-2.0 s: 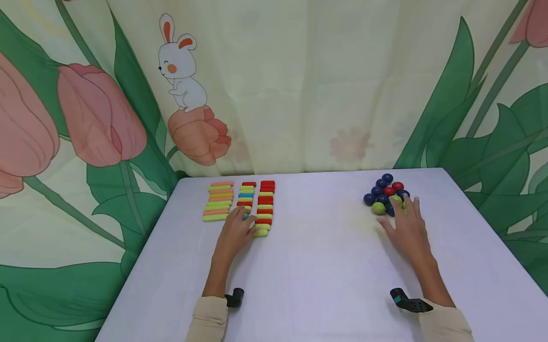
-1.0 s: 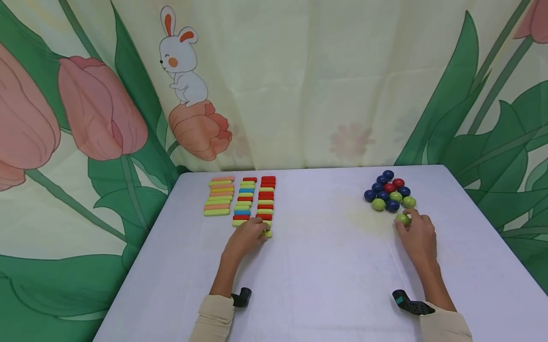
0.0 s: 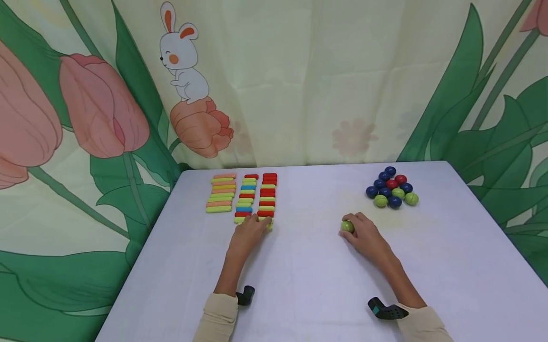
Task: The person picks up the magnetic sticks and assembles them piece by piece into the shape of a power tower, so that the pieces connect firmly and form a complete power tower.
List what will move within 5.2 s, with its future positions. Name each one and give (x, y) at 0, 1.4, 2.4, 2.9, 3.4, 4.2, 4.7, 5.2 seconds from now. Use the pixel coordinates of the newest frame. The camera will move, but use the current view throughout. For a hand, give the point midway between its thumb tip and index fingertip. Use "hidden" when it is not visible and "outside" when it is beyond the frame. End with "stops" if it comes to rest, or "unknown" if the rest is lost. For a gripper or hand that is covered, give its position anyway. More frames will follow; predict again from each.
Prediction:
green magnetic ball: (347, 227) (314, 230) (314, 226) (309, 227) (307, 228) (307, 228) (308, 226) (295, 233)
short green magnetic stick: (269, 228) (305, 243) (315, 243) (317, 243) (316, 243) (317, 242) (317, 242) (310, 241)
short green magnetic stick: (263, 221) (263, 221) (250, 227) (269, 234) (287, 240) (289, 239) (295, 238) (290, 245)
left hand: (270, 229) (279, 234) (255, 237) (280, 240) (301, 243) (302, 239) (314, 237) (306, 238)
right hand: (345, 228) (315, 231) (316, 225) (313, 226) (310, 226) (310, 226) (369, 198) (381, 200)

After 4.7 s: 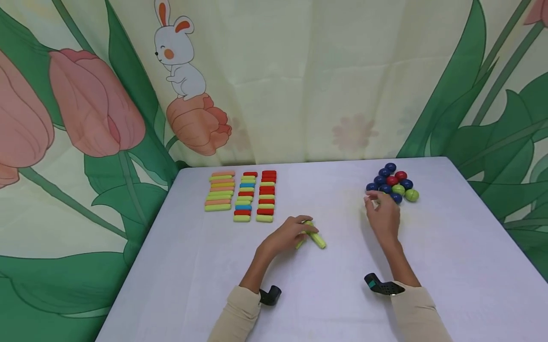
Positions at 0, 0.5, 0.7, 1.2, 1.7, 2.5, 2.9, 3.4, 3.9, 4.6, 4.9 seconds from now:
green magnetic ball: (308, 224) (295, 231) (293, 231) (290, 231) (294, 231) (293, 235) (294, 239) (295, 244) (296, 246) (299, 244) (302, 242)
green magnetic ball: (380, 198) (378, 198) (374, 203) (345, 218) (324, 224) (320, 224) (316, 223) (309, 220) (299, 220) stops
dark blue magnetic ball: (397, 199) (397, 199) (397, 199) (397, 199) (397, 199) (397, 199) (394, 200) (393, 200) (362, 216) (328, 233) (330, 231)
short green magnetic stick: (318, 240) (311, 240) (309, 237) (306, 232) (309, 230) (307, 231) (305, 231) (303, 229) stops
short green magnetic stick: (301, 243) (295, 250) (297, 250) (297, 248) (304, 247) (307, 249) (307, 251) (309, 249) (310, 246) (314, 241) (317, 240)
left hand: (314, 235) (306, 236) (304, 236) (300, 232) (304, 231) (303, 236) (307, 241) (308, 250) (307, 251) (310, 246) (313, 244)
right hand: (370, 195) (382, 198) (376, 201) (347, 217) (327, 224) (338, 214) (391, 194) (396, 198) (363, 214) (329, 234) (330, 233)

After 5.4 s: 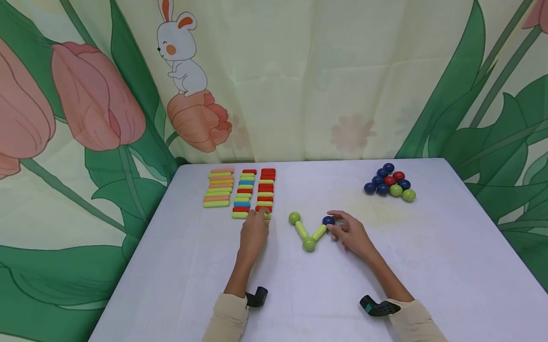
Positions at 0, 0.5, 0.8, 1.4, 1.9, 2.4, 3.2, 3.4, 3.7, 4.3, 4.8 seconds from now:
green magnetic ball: (309, 244) (310, 244) (313, 247) (316, 254) (318, 254) (320, 255) (302, 255) (298, 251) (298, 248) stops
green magnetic ball: (295, 219) (293, 219) (291, 225) (287, 238) (289, 241) (290, 244) (292, 226) (294, 222) (295, 220) stops
dark blue magnetic ball: (329, 221) (326, 219) (323, 219) (316, 222) (316, 224) (314, 224) (322, 231) stops
short green magnetic stick: (301, 231) (301, 231) (301, 236) (300, 245) (302, 247) (304, 248) (296, 240) (296, 235) (296, 233) stops
short green magnetic stick: (319, 233) (318, 232) (318, 233) (316, 237) (317, 238) (317, 239) (312, 244) (310, 241) stops
short green magnetic stick: (265, 216) (264, 221) (272, 216) (292, 221) (299, 229) (303, 232) (306, 229) (307, 226) stops
short green magnetic stick: (240, 215) (240, 215) (240, 215) (240, 215) (240, 215) (240, 215) (240, 215) (240, 215) (240, 215) (242, 216) (249, 223)
left hand: (274, 221) (268, 225) (276, 219) (296, 224) (302, 231) (305, 232) (243, 220) (238, 217) (233, 214) (238, 220) (253, 227)
right hand: (330, 221) (328, 218) (326, 218) (320, 222) (319, 221) (318, 223) (320, 233) stops

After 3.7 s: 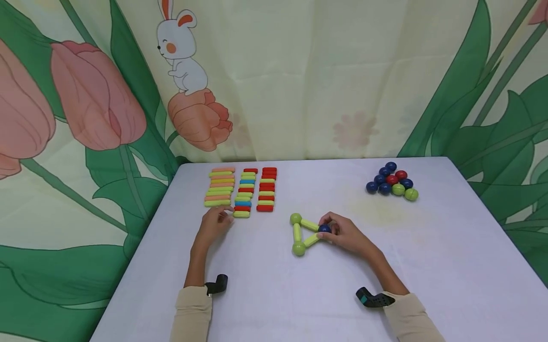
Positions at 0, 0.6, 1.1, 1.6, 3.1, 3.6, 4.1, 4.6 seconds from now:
green magnetic ball: (299, 248) (297, 245) (296, 245) (296, 238) (298, 228) (299, 227) (298, 227) (298, 221)
green magnetic ball: (296, 219) (298, 215) (298, 216) (302, 212) (311, 206) (312, 204) stops
short green magnetic stick: (297, 233) (298, 230) (297, 230) (299, 224) (305, 216) (306, 215) stops
short green magnetic stick: (311, 240) (310, 238) (310, 238) (310, 234) (312, 228) (312, 228) stops
short green magnetic stick: (310, 225) (310, 223) (311, 223) (313, 219) (319, 215) stops
short green magnetic stick: (241, 215) (243, 216) (250, 222) (275, 216) (312, 196) (313, 195) (313, 196) (316, 193)
short red magnetic stick: (265, 208) (265, 208) (265, 208) hidden hidden (266, 210) (267, 211) (280, 210)
left hand: (234, 214) (239, 219) (254, 226) (278, 219) (285, 203) (267, 212) (270, 215) (283, 216)

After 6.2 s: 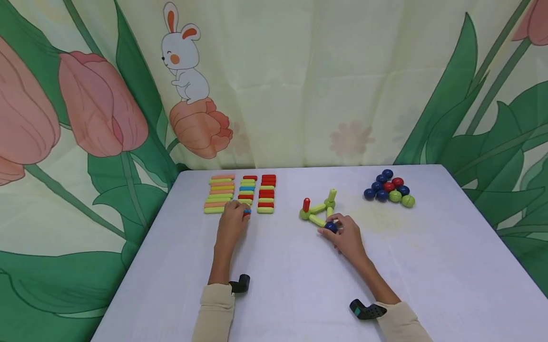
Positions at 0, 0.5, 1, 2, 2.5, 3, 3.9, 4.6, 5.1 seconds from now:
green magnetic ball: (305, 215) (303, 213) (302, 214) (309, 207) (312, 205) (313, 205) (313, 205) (322, 210) (322, 211)
green magnetic ball: (330, 204) (332, 212) (331, 213) (331, 224) (331, 226) (331, 225) (332, 226) (329, 237) (328, 237)
dark blue magnetic ball: (330, 228) (320, 234) (319, 234) (302, 229) (301, 227) (302, 228) (301, 226) stops
short green magnetic stick: (318, 209) (316, 212) (316, 213) (319, 215) (321, 215) (322, 215) (321, 215) (325, 221) (324, 221)
short green magnetic stick: (317, 221) (310, 223) (309, 223) (306, 217) (307, 215) (308, 214) (308, 214) (312, 217) (312, 217)
short green magnetic stick: (330, 213) (326, 221) (326, 222) (317, 227) (316, 226) (316, 226) (316, 226) (314, 230) (314, 230)
short green magnetic stick: (332, 195) (333, 203) (333, 204) (333, 215) (333, 217) (334, 217) (333, 218) (331, 229) (330, 228)
short red magnetic stick: (307, 204) (303, 204) (303, 203) (310, 198) (314, 197) (314, 196) (314, 197) (323, 202) (324, 203)
short red magnetic stick: (246, 215) (242, 216) (244, 220) (270, 223) (297, 215) stops
dark blue magnetic ball: (369, 194) (369, 194) (369, 194) (369, 194) (369, 194) (369, 194) (367, 196) (340, 191) (325, 193)
left hand: (253, 214) (242, 219) (246, 223) (275, 227) (301, 218) (307, 221) stops
right hand: (327, 227) (328, 230) (334, 214) (331, 225) (332, 226) (332, 226) (368, 196) (342, 191) (329, 192)

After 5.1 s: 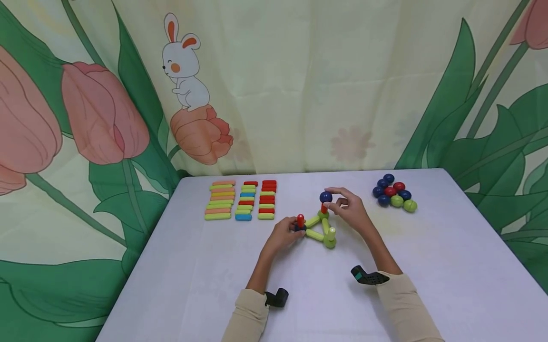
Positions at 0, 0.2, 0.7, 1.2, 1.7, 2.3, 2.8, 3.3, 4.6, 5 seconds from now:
green magnetic ball: (323, 216) (323, 216) (321, 215) (315, 215) (307, 223) (305, 226) (304, 228) (304, 229) (297, 231) (297, 232)
green magnetic ball: (330, 242) (330, 242) (333, 242) (335, 237) (335, 236) (336, 236) (335, 237) (335, 237) (326, 223) (324, 221)
dark blue magnetic ball: (300, 229) (301, 229) (302, 234) (304, 237) (310, 250) (312, 255) (314, 256) (316, 258) (330, 252) (330, 249)
short green magnetic stick: (325, 226) (326, 226) (327, 226) (324, 224) (321, 228) (320, 230) (320, 231) (320, 232) (313, 229) (312, 228)
short green magnetic stick: (313, 222) (313, 222) (313, 224) (311, 223) (309, 230) (308, 237) (309, 241) (309, 242) (316, 245) (317, 243)
short green magnetic stick: (315, 236) (315, 235) (318, 237) (321, 237) (323, 243) (325, 245) (326, 245) (326, 246) (327, 234) (326, 233)
short green magnetic stick: (331, 234) (332, 234) (335, 233) (338, 228) (338, 228) (338, 227) (338, 227) (338, 228) (327, 214) (326, 213)
short red magnetic stick: (325, 208) (324, 207) (322, 207) (316, 207) (308, 216) (306, 219) (305, 221) (305, 222) (300, 230) (300, 231)
short red magnetic stick: (301, 220) (301, 220) (303, 225) (304, 231) (309, 242) (313, 246) (314, 248) (317, 249) (331, 242) (332, 241)
dark blue magnetic ball: (325, 198) (326, 196) (323, 198) (316, 197) (308, 204) (307, 208) (306, 210) (305, 212) (300, 219) (300, 220)
dark blue magnetic ball: (384, 200) (384, 200) (385, 200) (386, 200) (371, 207) (360, 210) (349, 210) (342, 219) (329, 203) (327, 202)
dark blue magnetic ball: (378, 192) (378, 192) (378, 192) (378, 192) (378, 192) (378, 192) (378, 192) (378, 192) (377, 192) (369, 200)
left hand: (307, 228) (308, 229) (310, 233) (314, 239) (316, 249) (308, 223) (310, 227) (310, 228) (311, 235) (311, 236)
right hand: (329, 197) (334, 196) (375, 197) (385, 201) (374, 206) (362, 209) (353, 208) (346, 218) (376, 191) (371, 197)

